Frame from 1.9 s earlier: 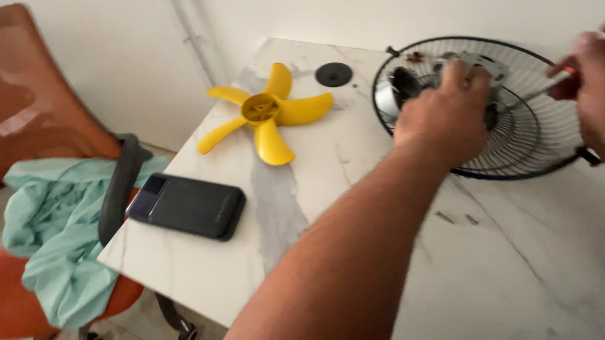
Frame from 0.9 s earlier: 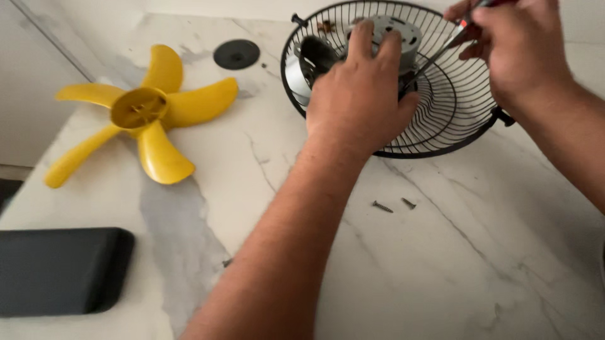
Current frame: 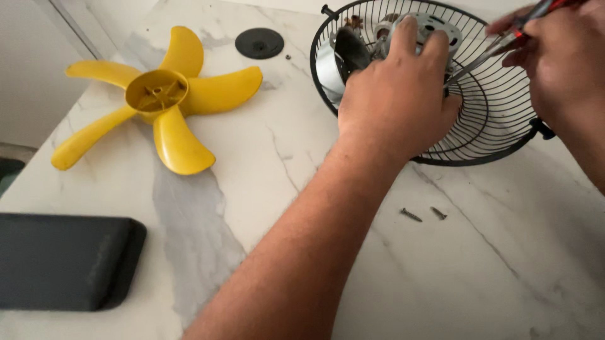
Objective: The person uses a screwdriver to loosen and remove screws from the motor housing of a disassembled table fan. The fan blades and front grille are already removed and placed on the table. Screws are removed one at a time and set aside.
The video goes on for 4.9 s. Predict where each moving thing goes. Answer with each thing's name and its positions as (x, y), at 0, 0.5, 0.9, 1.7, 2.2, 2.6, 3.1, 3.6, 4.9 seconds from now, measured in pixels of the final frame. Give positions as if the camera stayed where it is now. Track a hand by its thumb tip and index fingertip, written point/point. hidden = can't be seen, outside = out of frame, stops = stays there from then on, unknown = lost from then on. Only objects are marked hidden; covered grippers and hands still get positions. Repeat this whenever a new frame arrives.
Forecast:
red and black screwdriver: (516, 35) (509, 35) (515, 40) (514, 36) (513, 35) (512, 33) (503, 36) (505, 38) (515, 42)
right hand: (533, 19)/(515, 22) (521, 22)/outside (527, 25)/(530, 11) (521, 13)/outside (520, 19)/(519, 10) (525, 19)/(519, 19) (511, 19)/(511, 14) (511, 15)/(507, 19) (519, 17)/(510, 34)

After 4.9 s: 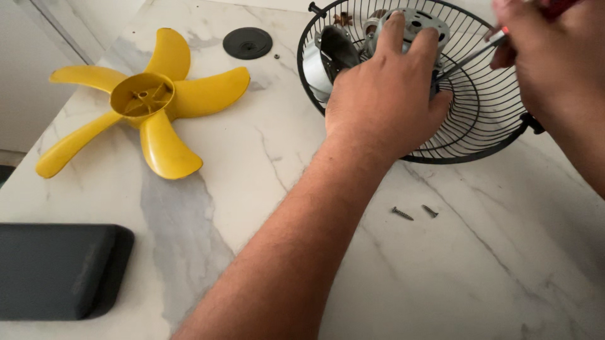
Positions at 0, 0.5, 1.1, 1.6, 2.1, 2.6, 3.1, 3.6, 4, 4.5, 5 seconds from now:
red and black screwdriver: (504, 33) (491, 30) (484, 37) (491, 46) (494, 33) (490, 24) (492, 36) (492, 34) (487, 31) (499, 30) (509, 33)
right hand: (507, 7)/(499, 25) (499, 12)/(489, 16) (494, 29)/(491, 26) (499, 23)/(510, 4) (501, 22)/outside (498, 30)/(495, 17) (501, 22)/(492, 26) (496, 13)/(487, 23) (502, 14)/(495, 22) (535, 10)/(528, 12) (572, 7)/(544, 20)

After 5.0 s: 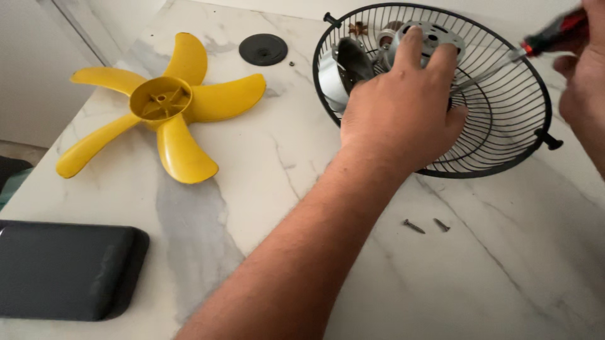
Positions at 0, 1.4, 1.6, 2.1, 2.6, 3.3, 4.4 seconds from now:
red and black screwdriver: (526, 49) (529, 51) (531, 60) (530, 73) (530, 58) (496, 60) (535, 47)
left hand: (456, 113)/(442, 46) (456, 111)/(447, 44) (456, 107)/(445, 40) (455, 108)/(444, 40) (453, 109)/(444, 45) (453, 105)/(445, 40) (452, 101)/(442, 39)
right hand: (592, 26)/(562, 37) (586, 51)/(551, 54) (576, 52)/(549, 60) (577, 45)/(542, 63) (586, 48)/(547, 55) (576, 39)/(540, 51) (570, 57)/(548, 62)

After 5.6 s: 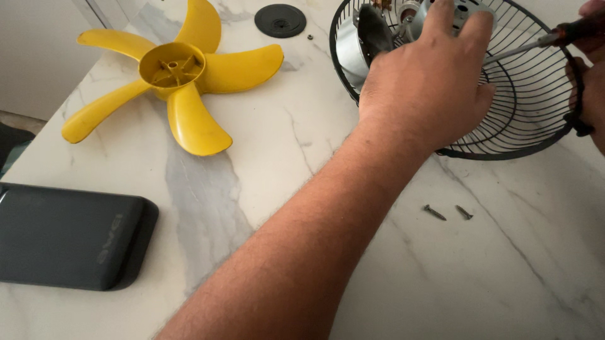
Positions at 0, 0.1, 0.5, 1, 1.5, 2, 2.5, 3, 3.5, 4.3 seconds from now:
red and black screwdriver: (556, 38) (555, 34) (553, 42) (547, 42) (547, 42) (542, 44) (540, 51) (543, 44) (544, 56) (550, 87)
black wire fan grille with motor: (455, 65) (456, 65) (456, 68) (459, 67) (466, 70) (466, 71) (463, 70) (464, 69) (457, 73) (462, 101)
left hand: (481, 85)/(475, 15) (481, 85)/(475, 16) (483, 87)/(475, 18) (482, 92)/(478, 18) (479, 97)/(477, 23) (475, 98)/(475, 22) (471, 94)/(473, 15) (471, 100)/(473, 18) (468, 112)/(470, 24) (477, 145)/(473, 51)
right hand: (593, 41)/(574, 41) (593, 37)/(574, 37) (600, 41)/(575, 38) outside/(576, 44) outside/(597, 15) outside/(586, 28) (598, 21)/(585, 34) outside outside outside

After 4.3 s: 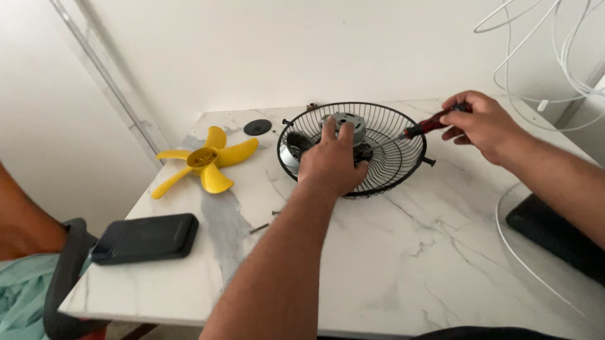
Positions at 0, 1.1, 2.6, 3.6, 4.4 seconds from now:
red and black screwdriver: (409, 133) (410, 137) (401, 132) (398, 129) (396, 122)
black wire fan grille with motor: (352, 148) (350, 151) (344, 137) stops
left hand: (363, 167)/(345, 126) (353, 138)/(338, 131) (341, 187)/(322, 165) (344, 183)/(327, 158) (363, 155)/(349, 125)
right hand: (445, 118)/(446, 109) (450, 127)/(452, 120) (438, 129)/(446, 127) (430, 120)/(434, 119) (436, 109)/(440, 95)

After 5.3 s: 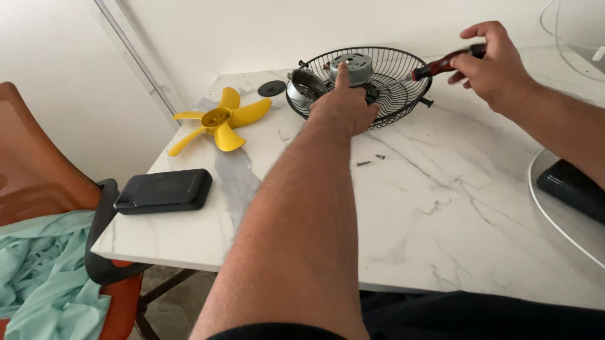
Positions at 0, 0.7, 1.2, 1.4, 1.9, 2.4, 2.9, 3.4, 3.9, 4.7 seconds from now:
left hand: (376, 106)/(359, 95) (379, 101)/(360, 99) (394, 117)/(362, 98) (382, 132)/(362, 102) (372, 137)/(360, 100) (376, 133)/(360, 110) (376, 134)/(360, 119) stops
right hand: (458, 55)/(468, 39) (462, 49)/(463, 46) (461, 48)/(462, 45) (461, 54)/(464, 40) (456, 56)/(460, 47) (457, 47)/(463, 47) (457, 50)/(463, 47) (460, 50)/(465, 45) (456, 50)/(459, 49) (442, 67)/(449, 47)

